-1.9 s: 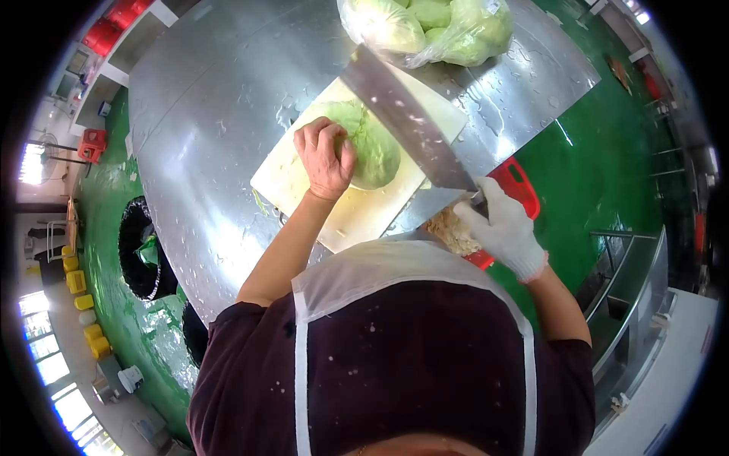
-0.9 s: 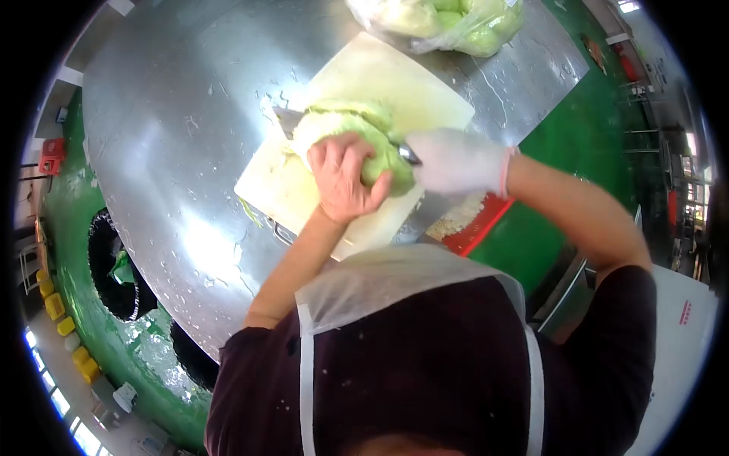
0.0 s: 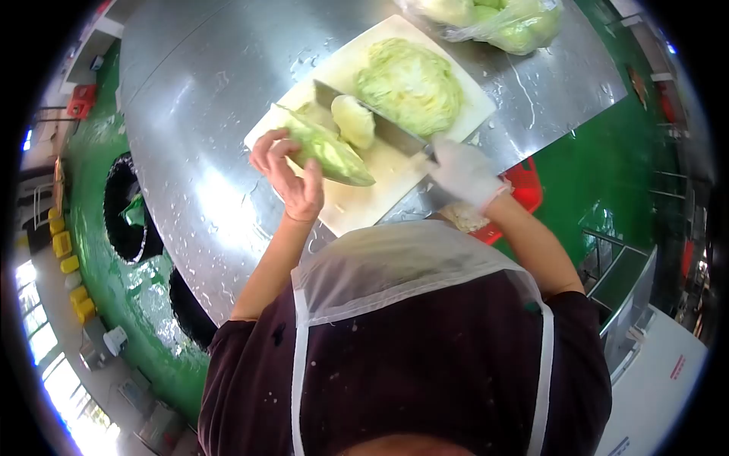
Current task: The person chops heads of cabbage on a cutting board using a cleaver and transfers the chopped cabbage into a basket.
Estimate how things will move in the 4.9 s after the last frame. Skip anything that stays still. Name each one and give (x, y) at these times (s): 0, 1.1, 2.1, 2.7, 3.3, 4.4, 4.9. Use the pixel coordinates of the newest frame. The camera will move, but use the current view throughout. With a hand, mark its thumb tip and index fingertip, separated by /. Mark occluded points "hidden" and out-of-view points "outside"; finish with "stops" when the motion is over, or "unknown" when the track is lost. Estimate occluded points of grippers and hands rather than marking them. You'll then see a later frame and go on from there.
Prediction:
steel cleaver: (378, 122) (406, 81) (402, 85) (344, 96) (381, 99) (371, 119) (299, 121)
green cabbage: (325, 149) (320, 140) (331, 139) (340, 131) (344, 134) (346, 133) (345, 123)
green cabbage half: (410, 87) (437, 59) stops
left hand: (311, 157)/(295, 146) (389, 116)/(377, 76) (321, 166)/(326, 139) (345, 150)/(342, 133) (339, 148)/(339, 134) (332, 150)/(331, 141) (333, 152)/(340, 145)
right hand: (428, 161)/(440, 154) (443, 140)/(452, 138) (437, 136)/(458, 130) (397, 135)/(413, 129) (429, 156)/(447, 150) (432, 173)/(447, 166) (360, 149)/(368, 145)

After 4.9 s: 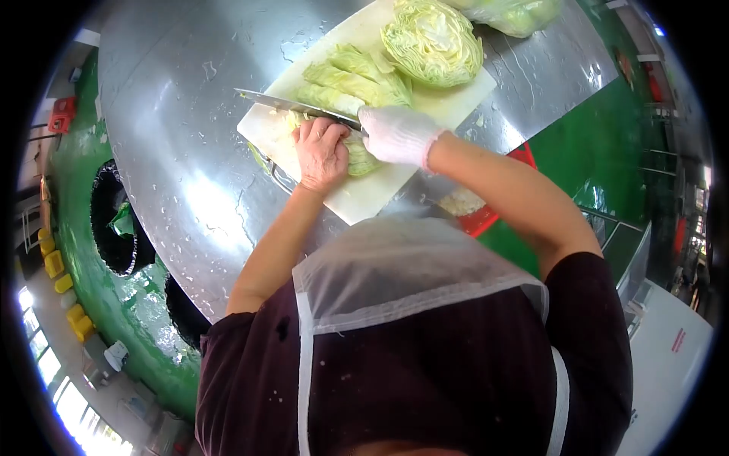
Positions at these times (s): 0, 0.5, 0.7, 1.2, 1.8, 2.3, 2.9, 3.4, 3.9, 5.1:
steel cleaver: (302, 108) (379, 123) (365, 143) (317, 136) (445, 79) (438, 87) (433, 81) (410, 61) (358, 52) (398, 88)
green cabbage: (351, 108) (356, 120) (350, 115) (351, 111) (372, 102) (377, 106) (366, 116) (373, 107) (367, 106) (360, 111)
left hand: (339, 141)/(347, 133) (333, 147)/(332, 136) (333, 150)/(331, 140) (330, 151)/(329, 144) (390, 158)/(392, 105) (390, 97)/(374, 44) (415, 170)/(429, 136) (381, 115)/(359, 76) (371, 119)/(355, 86) (341, 112)/(331, 94)
right hand: (371, 135)/(378, 131) (450, 168)/(459, 160) (445, 179)/(457, 170) (385, 165)/(397, 160) (499, 133)/(506, 126) (473, 150)/(482, 146) (471, 127)/(469, 112) (466, 109)/(472, 104) (416, 74)/(418, 72) (451, 114)/(457, 107)

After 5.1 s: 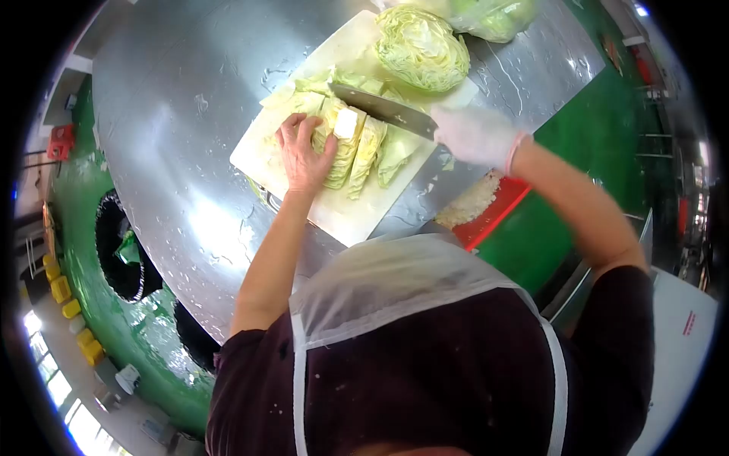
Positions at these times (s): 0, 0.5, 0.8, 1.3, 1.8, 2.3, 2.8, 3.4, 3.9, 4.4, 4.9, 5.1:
steel cleaver: (383, 111) (341, 100) (315, 103) (375, 121) (312, 130) (357, 144) (329, 165) (386, 92) (335, 127) (277, 176) (392, 76) (367, 76)
green cabbage: (347, 137) (338, 138) (331, 138) (341, 140) (331, 133) (343, 137) (341, 138) (335, 142) (323, 156) (328, 132) (349, 131) (349, 133)
left hand: (330, 137)/(319, 121) (325, 143)/(310, 129) (325, 145)/(313, 131) (325, 140)/(311, 126) (318, 147)/(313, 140) (319, 147)/(315, 143) (315, 168)/(311, 164) (262, 96)/(268, 79) (305, 184)/(302, 173) (291, 184)/(287, 180) (339, 183)/(283, 129) (379, 229)/(327, 162)
right hand: (436, 132)/(443, 124) (414, 131)/(419, 122) (372, 126)/(378, 119) (430, 162)/(440, 153) (373, 153)/(381, 145) (417, 173)/(423, 161) (396, 182)/(402, 172) (432, 152)/(447, 146) (393, 177)/(410, 164) (338, 199)/(344, 188) (438, 119)/(439, 115) (425, 107)/(423, 101)

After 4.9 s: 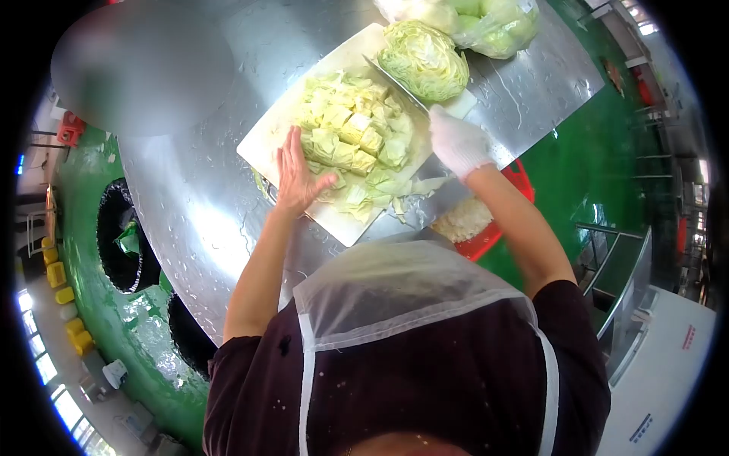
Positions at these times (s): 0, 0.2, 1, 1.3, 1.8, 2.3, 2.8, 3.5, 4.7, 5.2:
steel cleaver: (398, 84) (375, 83) (455, 139) (501, 156) (546, 208) (478, 151) (388, 92) (519, 181) hidden (535, 185)
green cabbage: (355, 135) (357, 138) (392, 156) (436, 167) (467, 216) stops
green cabbage half: (423, 62) (423, 62) (423, 62) (423, 62) (423, 62) (423, 62) (423, 62) (423, 62) hidden (401, 89)
left hand: (343, 181)/(294, 128) (379, 230)/(334, 160) (393, 188)/(393, 158) (438, 202)/(447, 161) (493, 216)/(517, 211) (312, 97)/(286, 87) (331, 106)/(311, 82) (495, 174)/(499, 149) unknown
right hand: (438, 126)/(440, 122) (427, 114)/(426, 110) (505, 172)/(503, 167) (543, 203)/(540, 200) (553, 254)/(555, 254) (513, 190)/(518, 188) (435, 129)/(434, 130) (539, 218)/(539, 216) unknown

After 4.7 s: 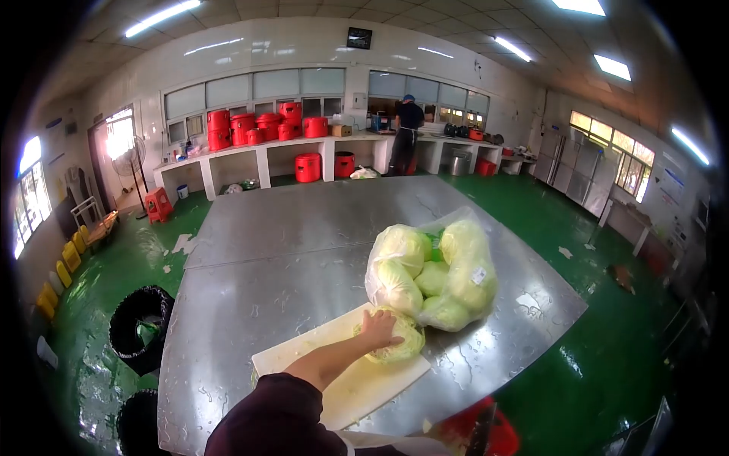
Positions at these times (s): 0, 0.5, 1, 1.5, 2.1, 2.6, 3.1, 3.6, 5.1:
steel cleaver: hidden (459, 426) (371, 359) (387, 359) (387, 375) (356, 335) (349, 337) (340, 340) (388, 346)
green cabbage half: hidden (367, 352) (338, 370) (342, 358) (329, 371) (336, 371) (335, 371) (331, 372) (338, 390)

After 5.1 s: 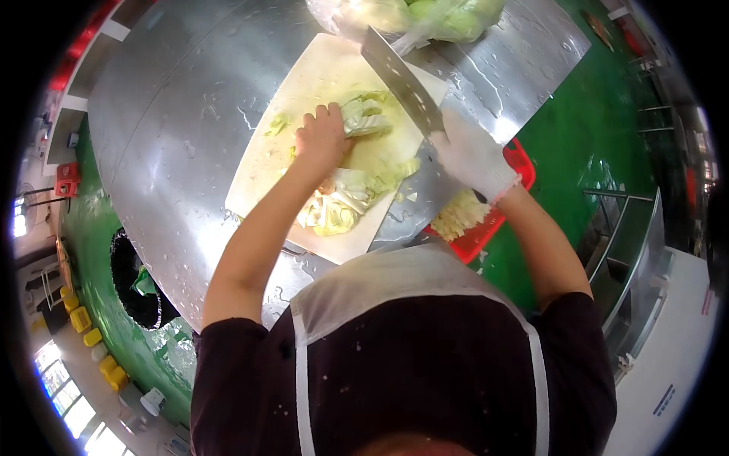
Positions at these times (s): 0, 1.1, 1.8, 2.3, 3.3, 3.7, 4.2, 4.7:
steel cleaver: (402, 83) (342, 89) (351, 70) (339, 92) (317, 111) (318, 135) (326, 153) (287, 167)
green cabbage half: (347, 171) (348, 167) (347, 167) (346, 170) (335, 179) (333, 207) (327, 214) (326, 219)
left hand: (350, 143)/(334, 113) (346, 148)/(327, 116) (345, 143)/(319, 106) (332, 145)/(313, 115) (308, 176)/(294, 159) (319, 231)/(289, 213) (325, 238)/(289, 237) (322, 246)/(292, 243)
right hand: (438, 134)/(447, 125) (393, 128)/(396, 119) (399, 117)/(403, 106) (393, 136)/(399, 124) (374, 145)/(379, 136) (372, 155)/(380, 144) (381, 170)/(386, 161) (359, 187)/(364, 177)

